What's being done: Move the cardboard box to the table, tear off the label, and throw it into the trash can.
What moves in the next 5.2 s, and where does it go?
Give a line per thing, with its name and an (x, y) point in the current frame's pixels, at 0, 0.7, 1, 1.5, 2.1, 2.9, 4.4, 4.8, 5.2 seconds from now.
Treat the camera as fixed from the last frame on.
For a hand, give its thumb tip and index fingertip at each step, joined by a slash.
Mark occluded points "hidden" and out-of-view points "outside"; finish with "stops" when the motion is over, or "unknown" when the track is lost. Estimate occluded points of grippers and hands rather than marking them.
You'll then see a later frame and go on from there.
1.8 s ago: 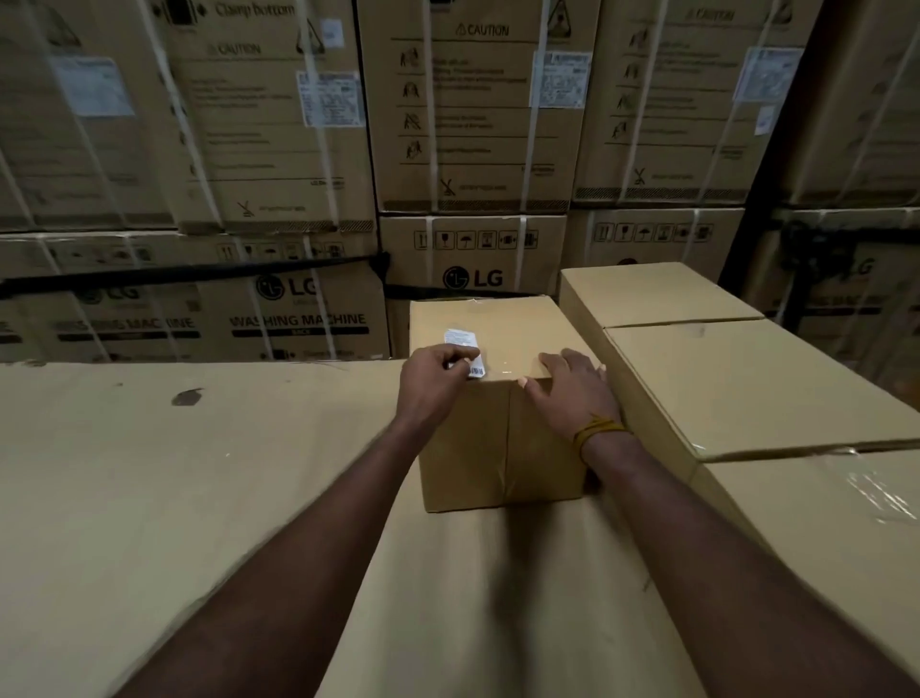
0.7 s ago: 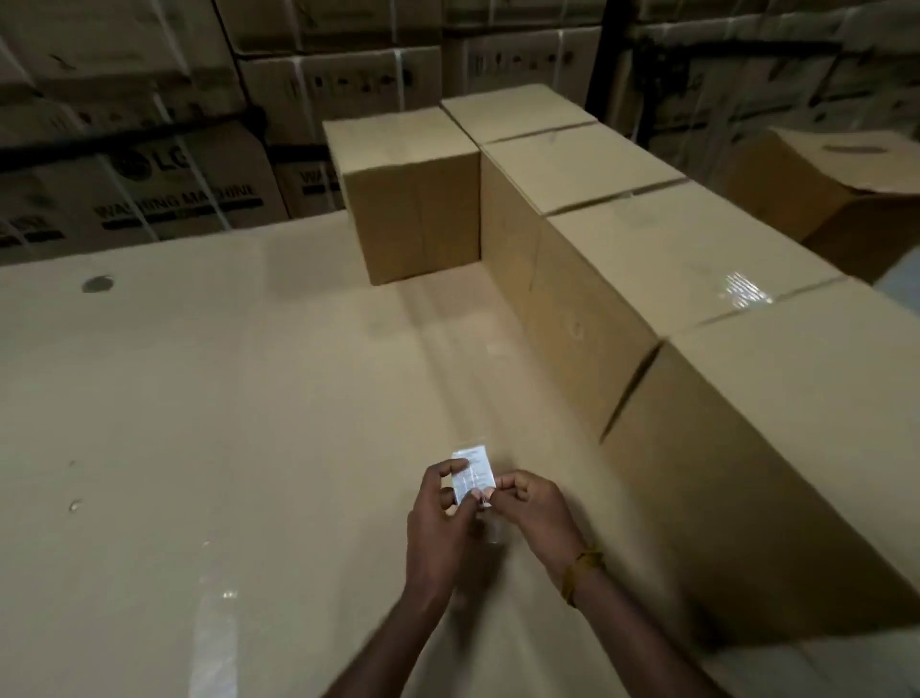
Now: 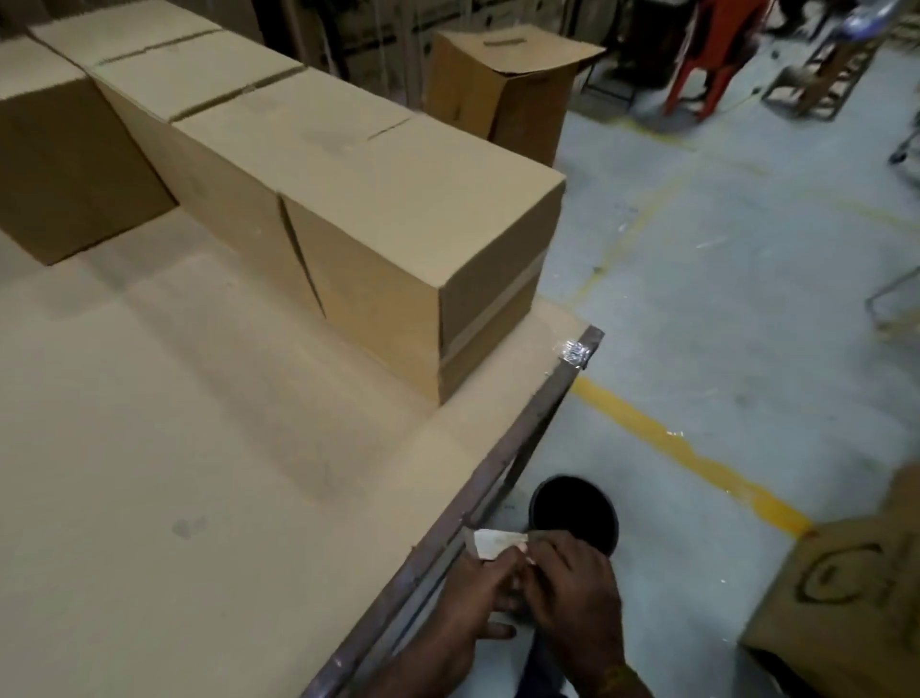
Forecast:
white label with clear tape: (500, 544) (587, 552) (572, 542) (564, 528) (564, 528) hidden hidden hidden hidden
left hand: (523, 541)/(523, 557) (607, 530)/(609, 534) (588, 526)/(593, 531) (574, 543)/(572, 547) (562, 547)/(562, 547) outside outside outside outside
right hand: (531, 560)/(528, 554) (621, 546)/(612, 542) (599, 533)/(593, 533) (589, 563)/(584, 565) (574, 554)/(571, 551) outside outside outside outside

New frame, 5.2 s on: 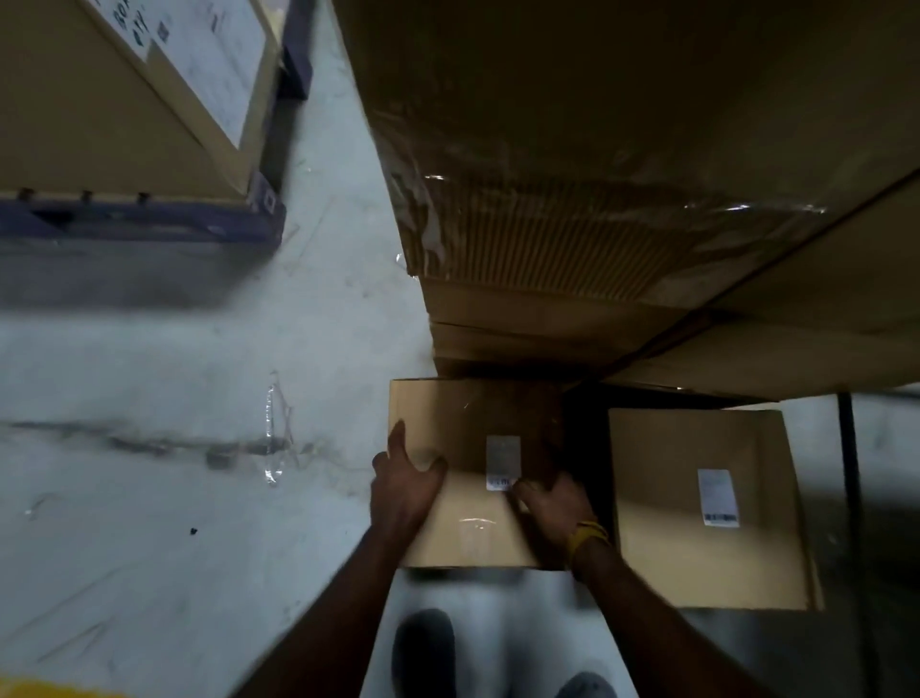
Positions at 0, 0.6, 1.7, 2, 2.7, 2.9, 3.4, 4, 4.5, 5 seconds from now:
taped brown cardboard box: (477, 472) (501, 570) hidden hidden hidden hidden hidden hidden hidden hidden
white barcode label: (503, 462) outside hidden hidden hidden hidden hidden hidden hidden hidden
left hand: (441, 457)/(397, 423) outside/(287, 591) unknown
right hand: (511, 482)/(540, 475) outside/(731, 675) unknown

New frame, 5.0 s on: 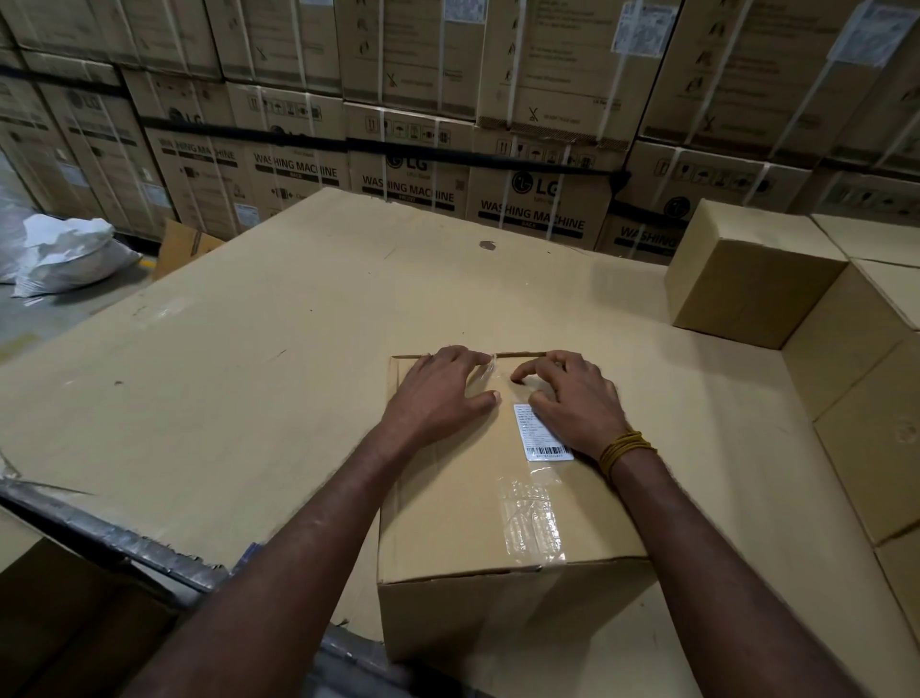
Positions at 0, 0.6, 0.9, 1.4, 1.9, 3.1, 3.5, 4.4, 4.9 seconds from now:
right hand: (536, 393)/(515, 374) (537, 392)/(520, 376) (537, 393)/(518, 375) (535, 392)/(517, 365) (538, 391)/(530, 369) (537, 391)/(518, 373) (537, 392)/(516, 378) (537, 392)/(529, 371) (537, 395)/(534, 383)

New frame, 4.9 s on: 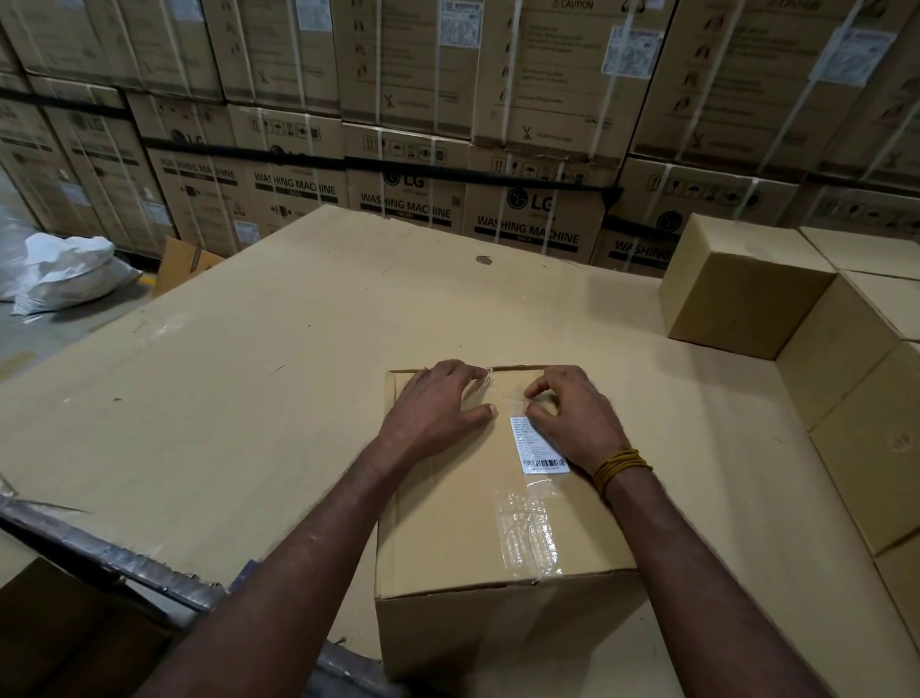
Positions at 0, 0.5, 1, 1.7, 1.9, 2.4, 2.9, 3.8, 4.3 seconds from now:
right hand: (532, 407)/(529, 395) (532, 405)/(531, 391) (532, 403)/(518, 387) (531, 403)/(515, 389) (530, 403)/(520, 384) (529, 406)/(529, 390) (531, 404)/(537, 386) (520, 400)/(523, 395) (509, 411)/(517, 395)

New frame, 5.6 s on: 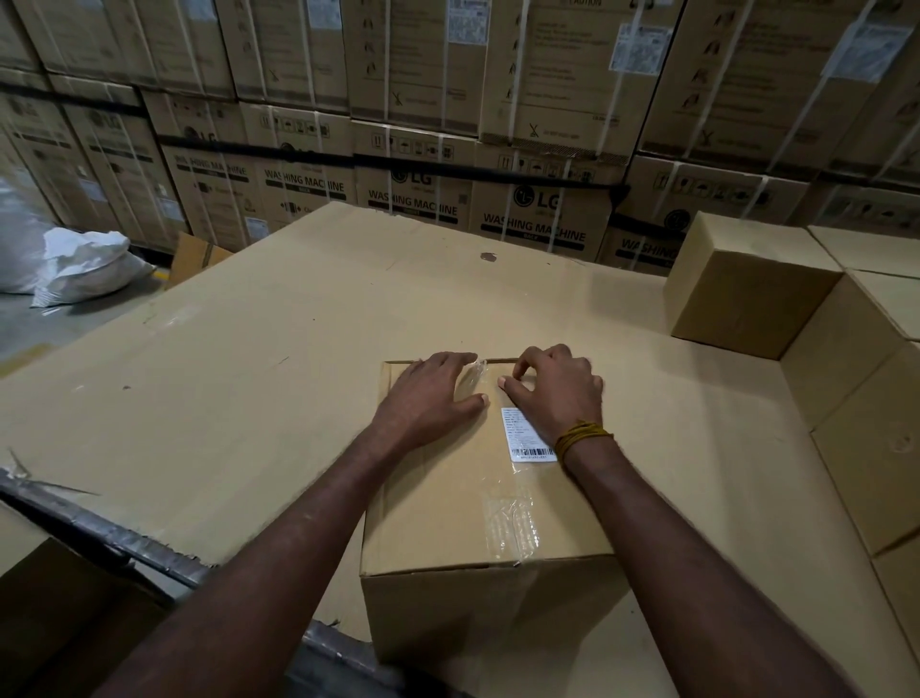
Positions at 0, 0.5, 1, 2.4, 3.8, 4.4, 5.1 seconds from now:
white barcode label: (528, 435) (528, 435) (528, 434) (532, 429) (531, 406) (454, 363) (447, 364)
left hand: (482, 394)/(471, 352) (482, 395)/(472, 357) (483, 395)/(473, 356) (486, 378)/(493, 364) (515, 399)/(516, 404) (440, 358)/(449, 357) (441, 358)/(453, 358)
right hand: (504, 376)/(519, 375) (516, 382)/(515, 375) (527, 372)/(523, 376) (558, 364)/(549, 367) (571, 373)/(542, 379) (483, 505)/(506, 438) (464, 431)/(493, 388)

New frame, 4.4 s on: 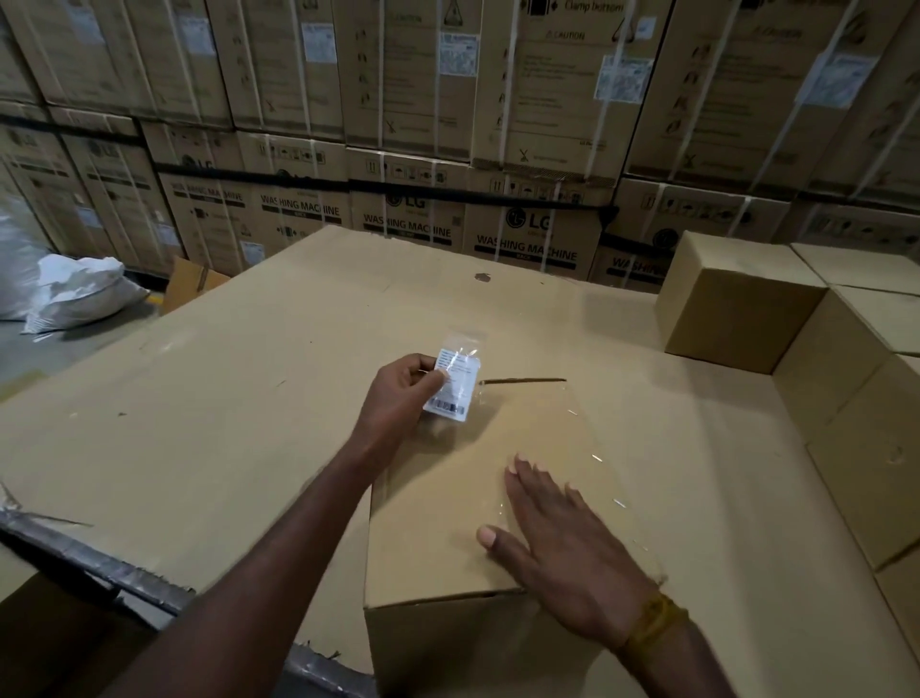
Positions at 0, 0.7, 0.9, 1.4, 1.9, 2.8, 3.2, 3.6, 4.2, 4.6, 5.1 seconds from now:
white barcode label: (453, 384) (451, 387) (455, 390) (445, 383) (452, 395) (457, 401) stops
left hand: (438, 379)/(447, 378) (439, 379)/(451, 379) (442, 378)/(452, 367) (431, 369)/(433, 335) (446, 380)/(460, 368) (447, 391)/(468, 382) stops
right hand: (484, 527)/(506, 458) (463, 452)/(491, 408) (462, 460)/(492, 413) (460, 459)/(495, 415) (459, 462)/(492, 416) (465, 446)/(487, 412) (464, 498)/(495, 443) (466, 507)/(502, 451) (460, 518)/(491, 454) (461, 475)/(490, 430) (458, 467)/(487, 422)

